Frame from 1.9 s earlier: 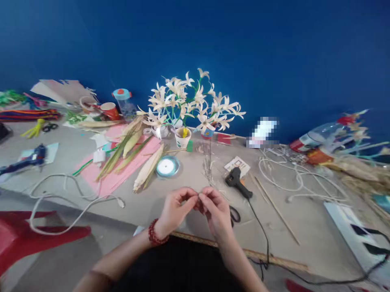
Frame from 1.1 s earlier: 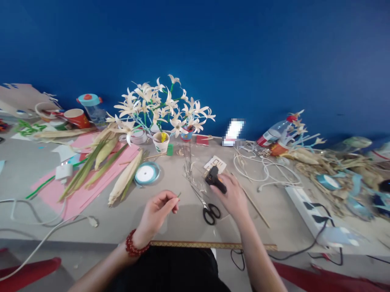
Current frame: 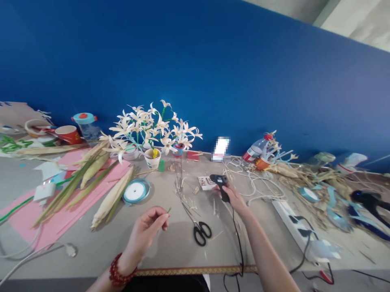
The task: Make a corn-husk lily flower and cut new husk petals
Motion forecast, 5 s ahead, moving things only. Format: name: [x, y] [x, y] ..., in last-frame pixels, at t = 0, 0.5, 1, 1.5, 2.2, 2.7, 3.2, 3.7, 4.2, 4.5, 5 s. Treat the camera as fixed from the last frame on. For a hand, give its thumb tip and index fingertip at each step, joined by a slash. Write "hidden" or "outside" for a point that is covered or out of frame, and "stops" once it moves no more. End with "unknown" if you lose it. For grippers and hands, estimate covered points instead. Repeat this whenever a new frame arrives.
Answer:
black hot glue gun: [220, 183] [234, 181] [244, 179] [188, 217] [187, 218] [187, 219] [185, 220] stops
left hand: [168, 214]/[166, 224] [169, 212]/[168, 221] [169, 210]/[168, 219] stops
right hand: [223, 185]/[216, 187] [234, 184]/[227, 186] [236, 185]/[234, 184] [193, 227]/[192, 225] [193, 227]/[193, 228] [192, 227]/[194, 228] [191, 228]/[193, 229] [192, 229]/[193, 231] stops

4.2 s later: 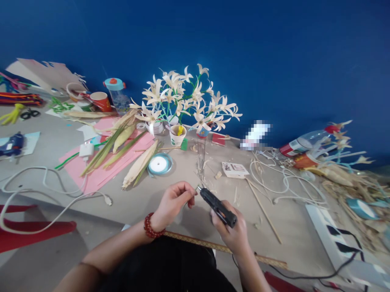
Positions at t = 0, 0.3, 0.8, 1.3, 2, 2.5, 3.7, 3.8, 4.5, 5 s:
black hot glue gun: [218, 207] [217, 206] [217, 207] [217, 207] [215, 206] [240, 187] [234, 193] stops
thin green flower stem: [196, 191] [196, 190] [196, 191] [195, 191] [194, 192] [191, 190] [176, 174] [177, 176] [189, 188] [190, 198]
small corn-husk petal: hidden hidden hidden hidden hidden hidden [195, 155] [196, 165] [192, 186] [194, 203]
left hand: [196, 189]/[194, 196] [196, 190]/[194, 197] [196, 189]/[194, 196] [195, 190]/[194, 197] [194, 191]/[192, 198] [190, 191]/[185, 199] [174, 174]/[175, 177] [176, 176]/[177, 178] [188, 188]/[187, 190] [191, 196]/[188, 200]
right hand: [214, 211]/[216, 215] [214, 210]/[216, 215] [213, 211]/[215, 216] [213, 211]/[216, 216] [212, 210]/[213, 212] [239, 194]/[242, 187] [195, 158]/[196, 159] [195, 168]/[197, 168] [196, 192]/[195, 196] [198, 201]/[197, 198]

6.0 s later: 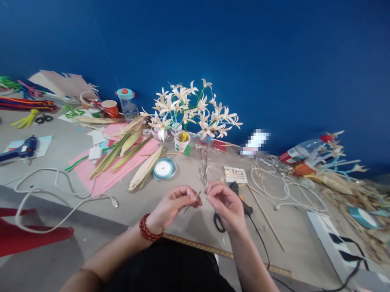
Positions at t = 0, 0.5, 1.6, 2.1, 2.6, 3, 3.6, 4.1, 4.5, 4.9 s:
thin green flower stem: [192, 202] [198, 195] [199, 197] stops
small corn-husk petal: [207, 191] [208, 196] [211, 203] [212, 203] [212, 203] [212, 203] [211, 202] [211, 202] [205, 197] [206, 197]
right hand: [209, 197]/[211, 199] [207, 195]/[208, 197] [205, 196]/[207, 196] [206, 196]/[206, 197] [205, 197]/[205, 195] stops

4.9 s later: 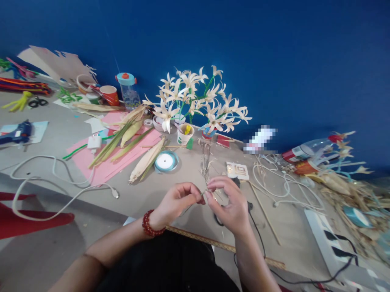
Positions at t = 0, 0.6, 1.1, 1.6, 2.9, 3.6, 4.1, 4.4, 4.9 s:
black hot glue gun: [239, 188] [239, 188] [239, 188] [239, 188] [245, 188] [264, 194] [264, 199] [271, 199] [262, 194]
thin green flower stem: [202, 194] [198, 196] [199, 203] [190, 195] [192, 189] [197, 193] [231, 187] [216, 186] [120, 186]
small corn-husk petal: [211, 193] [196, 190] [194, 203] [190, 189] [192, 184] [198, 188] [235, 184] [222, 182] [124, 190]
left hand: [203, 195]/[200, 200] [200, 193]/[199, 197] [200, 202]/[197, 206] [195, 188]/[192, 193] [196, 186]/[191, 190] [202, 188]/[199, 191] [235, 185]/[230, 188] [220, 182]/[217, 184] [118, 186]/[122, 188]
right hand: [209, 191]/[208, 191] [211, 196]/[210, 193] [203, 203]/[202, 201] [217, 196]/[215, 196] [248, 197]/[245, 190] [264, 198]/[252, 196] [263, 203]/[248, 199] [268, 202]/[256, 198] [261, 198]/[250, 194]

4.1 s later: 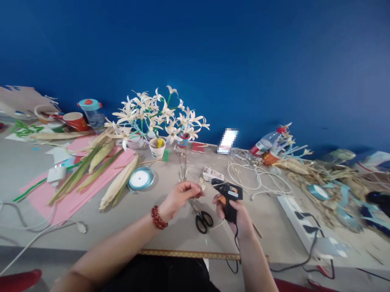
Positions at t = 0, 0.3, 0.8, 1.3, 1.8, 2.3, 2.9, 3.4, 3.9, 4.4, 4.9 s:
black hot glue gun: [229, 195] [236, 194] [230, 191] [220, 188] [220, 195] [219, 193] [217, 193] [217, 193] [218, 189] [214, 189] [215, 191]
thin green flower stem: [199, 191] [187, 194] [82, 218] [53, 226] [191, 186] [192, 184] [194, 184] [184, 188] [65, 244] [126, 214] [131, 210]
small corn-husk petal: [202, 187] [192, 188] [87, 221] [59, 237] [194, 181] [195, 178] [197, 179] [186, 183] [75, 242] [130, 212] [106, 228]
left hand: [202, 188]/[200, 192] [189, 188]/[188, 191] [79, 219]/[85, 220] [51, 235]/[58, 231] [193, 184]/[192, 187] [194, 181]/[191, 184] [195, 182]/[194, 184] [184, 185]/[183, 188] [66, 242]/[66, 251] [125, 211]/[127, 213] [103, 232]/[104, 236]
right hand: [229, 200]/[218, 199] [235, 198]/[226, 197] [230, 195]/[222, 194] [219, 192]/[212, 191] [220, 199]/[210, 201] [217, 199]/[208, 201] [216, 200]/[207, 201] [216, 199]/[208, 201] [215, 192]/[210, 193] [211, 194]/[206, 195] [213, 196]/[208, 196]

